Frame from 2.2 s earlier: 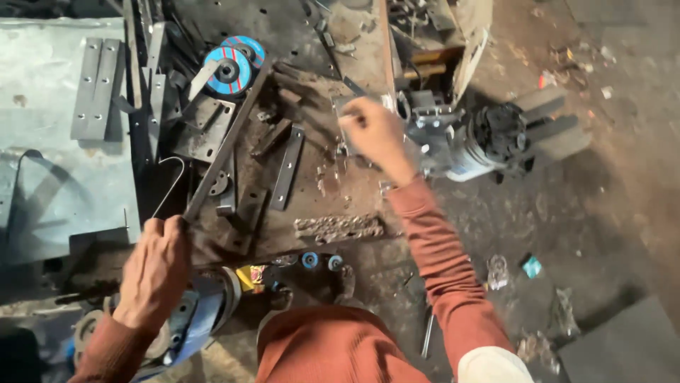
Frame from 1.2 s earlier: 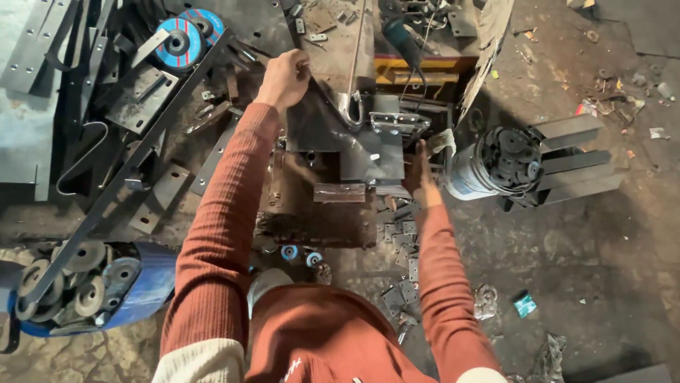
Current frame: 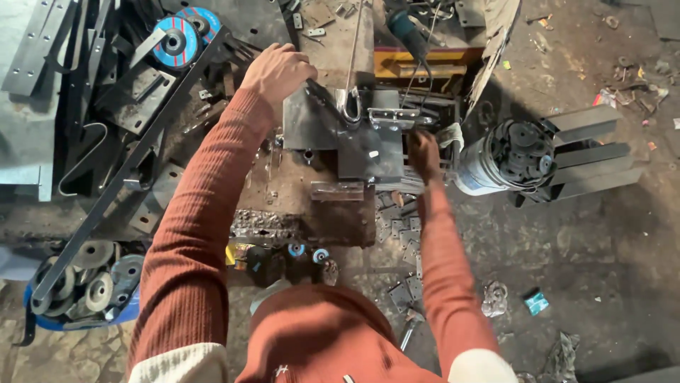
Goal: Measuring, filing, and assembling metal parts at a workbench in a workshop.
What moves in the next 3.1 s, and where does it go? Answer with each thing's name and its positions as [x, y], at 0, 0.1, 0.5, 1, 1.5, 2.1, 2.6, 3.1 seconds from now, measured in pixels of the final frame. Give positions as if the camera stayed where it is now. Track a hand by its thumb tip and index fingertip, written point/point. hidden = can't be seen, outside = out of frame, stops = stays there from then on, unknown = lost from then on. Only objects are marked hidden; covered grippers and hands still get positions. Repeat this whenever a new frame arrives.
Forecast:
J-shaped steel hook strip: [329, 104] [330, 110] [352, 117] [301, 175] [199, 286] outside outside outside
left hand: [304, 78]/[310, 80] [306, 80]/[311, 84] [310, 120]/[314, 112] [301, 230]/[316, 228] [223, 345]/[243, 329] outside outside outside
right hand: [411, 134]/[410, 137] [419, 117]/[416, 126] [430, 117]/[424, 108] [328, 213]/[320, 188] [228, 323]/[211, 308] outside outside outside

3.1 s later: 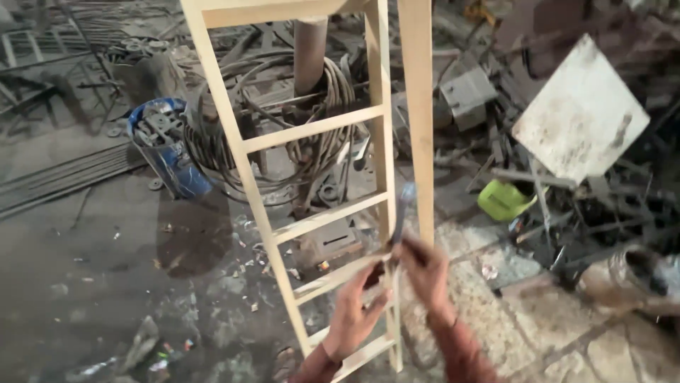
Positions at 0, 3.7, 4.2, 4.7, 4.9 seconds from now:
J-shaped steel hook strip: [401, 218] outside [415, 382] outside outside
right hand: [399, 249]/[399, 236] outside outside outside outside

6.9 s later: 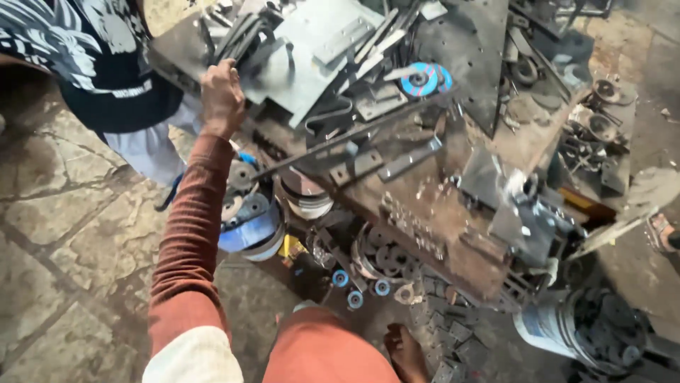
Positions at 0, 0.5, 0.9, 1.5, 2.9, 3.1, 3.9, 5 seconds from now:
J-shaped steel hook strip: [260, 182] [265, 39] [265, 35] [317, 30] [306, 38] stops
left hand: [232, 69]/[233, 59] [254, 58]/[249, 45] [245, 55]/[244, 50] [306, 45]/[302, 43] [349, 169]/[343, 164] [366, 174]/[362, 167] [380, 210]/[371, 207] [391, 169]/[382, 160]
right hand: [387, 334]/[389, 324] [373, 294]/[373, 284] [375, 294]/[378, 282] [377, 296]/[377, 282] [400, 250]/[407, 237] [511, 191]/[525, 196] [500, 257]/[504, 252] [460, 259]/[464, 256]

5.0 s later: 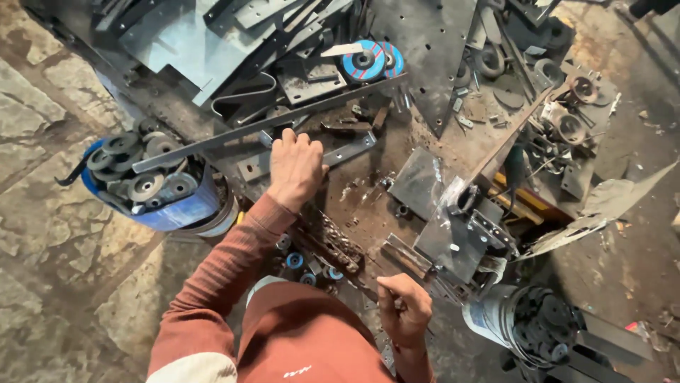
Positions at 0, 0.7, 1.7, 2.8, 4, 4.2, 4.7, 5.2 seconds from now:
J-shaped steel hook strip with holes: [340, 154] [357, 169] [295, 156] [229, 58] [220, 74] stops
flat steel strip with holes: [271, 9] [271, 9] [271, 9] [271, 9] [340, 20] [360, 80] [404, 242] [411, 274]
left hand: [327, 169]/[316, 158] [328, 198]/[325, 189] [265, 174]/[269, 154] [221, 84]/[205, 51] [298, 30]/[305, 41] [307, 90]/[319, 100] [332, 248]/[346, 234] [421, 230]/[418, 208]
right hand: [381, 283]/[384, 281] [338, 233]/[362, 204] [288, 231]/[313, 200] [293, 252]/[301, 233] [327, 256]/[337, 236] [351, 235]/[373, 210] [410, 253]/[423, 235] [398, 316]/[410, 294]

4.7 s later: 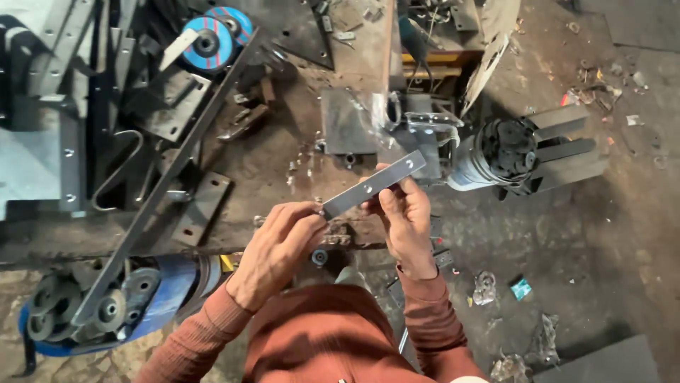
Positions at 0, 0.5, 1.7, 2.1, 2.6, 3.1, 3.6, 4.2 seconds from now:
flat steel strip with holes: [373, 185] [397, 203] [401, 147] [400, 144] stops
steel clamp screw handle: hidden hidden [449, 112] [444, 115] [471, 87] [442, 115] [435, 145] [442, 149]
left hand: [321, 239]/[323, 220] [380, 165]/[364, 149] [399, 179]/[396, 159] [394, 185]/[399, 149] stops
right hand: [384, 190]/[383, 165] [410, 241]/[406, 217] [476, 117]/[451, 115] [451, 108]/[434, 108] [473, 83]/[486, 52] [431, 108]/[429, 104] [425, 159]/[418, 158] [435, 177]/[432, 161]

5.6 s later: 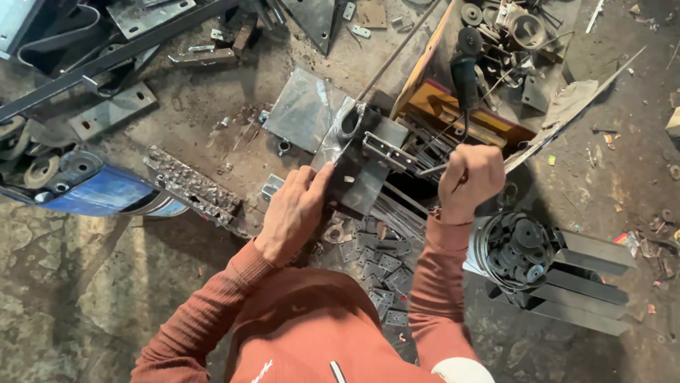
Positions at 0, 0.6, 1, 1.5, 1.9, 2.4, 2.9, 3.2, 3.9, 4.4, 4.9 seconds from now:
long steel lever bar: [112, 57] [112, 57] [112, 57] [112, 57] [112, 57] [112, 57] [111, 64] [121, 58] [218, 116] [403, 242] [425, 254]
steel clamp screw handle: [443, 168] [442, 152] [436, 148] [433, 156] [426, 157] [428, 162] hidden hidden hidden hidden hidden
left hand: [312, 194]/[327, 161] [320, 190]/[325, 171] [321, 191]/[328, 172] [320, 197]/[318, 182] [319, 194]/[317, 188] [320, 198]/[317, 192] [83, 100]/[57, 75] [58, 96]/[11, 66] [151, 227]/[157, 243] [305, 237]/[295, 213] [311, 219]/[297, 186]
right hand: [459, 146]/[461, 151] [479, 98]/[465, 110] [462, 100]/[444, 113] [434, 109]/[435, 114] [428, 119]/[423, 141] [416, 134]/[415, 153] [416, 209]/[424, 204] [384, 259]/[390, 256] [188, 239]/[236, 189] [380, 275]/[383, 268] [406, 258]/[415, 255]

